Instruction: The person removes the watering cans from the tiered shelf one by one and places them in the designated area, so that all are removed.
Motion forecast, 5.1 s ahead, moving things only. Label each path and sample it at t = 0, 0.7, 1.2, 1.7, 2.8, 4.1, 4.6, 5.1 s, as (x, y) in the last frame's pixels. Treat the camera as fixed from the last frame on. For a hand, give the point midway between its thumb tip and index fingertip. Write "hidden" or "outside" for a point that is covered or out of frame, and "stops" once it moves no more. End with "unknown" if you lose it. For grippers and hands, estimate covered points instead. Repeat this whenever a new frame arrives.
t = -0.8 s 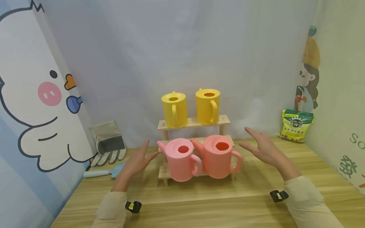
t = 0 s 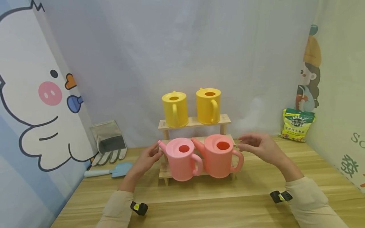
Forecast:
coral pink watering can: (218, 156) (218, 156) (218, 157) (218, 157) (232, 144) (269, 124) (256, 129) (247, 131)
right hand: (233, 143) (229, 151) (227, 152) (226, 152) (242, 133) (278, 119) (262, 127) (251, 130)

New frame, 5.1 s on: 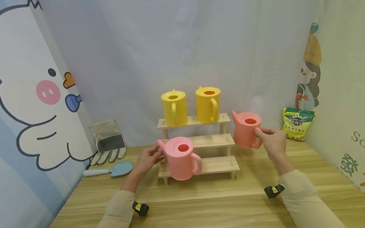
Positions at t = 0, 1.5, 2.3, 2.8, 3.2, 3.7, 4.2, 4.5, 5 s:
coral pink watering can: (247, 130) (239, 138) stops
right hand: (250, 129) (241, 135) (239, 135) (241, 133) (242, 124) (219, 130) (202, 142) (192, 151) (189, 154)

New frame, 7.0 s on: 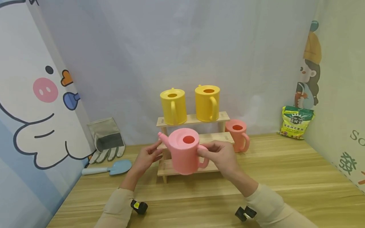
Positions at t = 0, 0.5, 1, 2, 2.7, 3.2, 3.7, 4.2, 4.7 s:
light pink watering can: (184, 151) (202, 135) (218, 123) (254, 108) (266, 115) (265, 123) (259, 132) (257, 134) (256, 134)
right hand: (195, 147) (212, 132) (231, 121) (265, 107) (270, 113) (268, 121) (261, 129) (257, 132) (257, 132)

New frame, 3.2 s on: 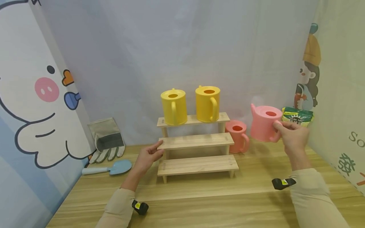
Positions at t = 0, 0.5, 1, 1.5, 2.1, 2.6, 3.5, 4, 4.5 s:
light pink watering can: (265, 124) (259, 133) stops
right hand: (268, 122) (261, 130) (257, 133) (257, 133) (263, 126) (243, 119) (212, 109) (208, 106) (207, 104)

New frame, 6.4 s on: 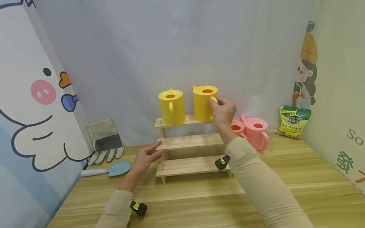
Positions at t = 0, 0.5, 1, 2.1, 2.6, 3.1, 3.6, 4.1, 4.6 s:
yellow watering can: (205, 104) (203, 105) (207, 104) (236, 117) (248, 125) (251, 138) (251, 142) (251, 149) (251, 153)
right hand: (208, 99) (207, 100) (213, 100) (244, 115) (255, 125) (259, 135) (260, 140) (260, 146) (260, 150)

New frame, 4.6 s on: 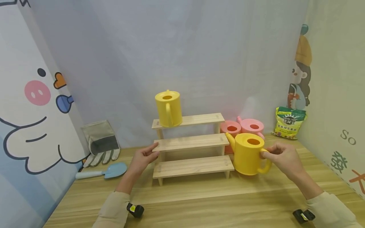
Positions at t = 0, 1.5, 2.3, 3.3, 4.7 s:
right hand: (256, 151) (252, 159) (249, 155) (252, 153) (251, 158)

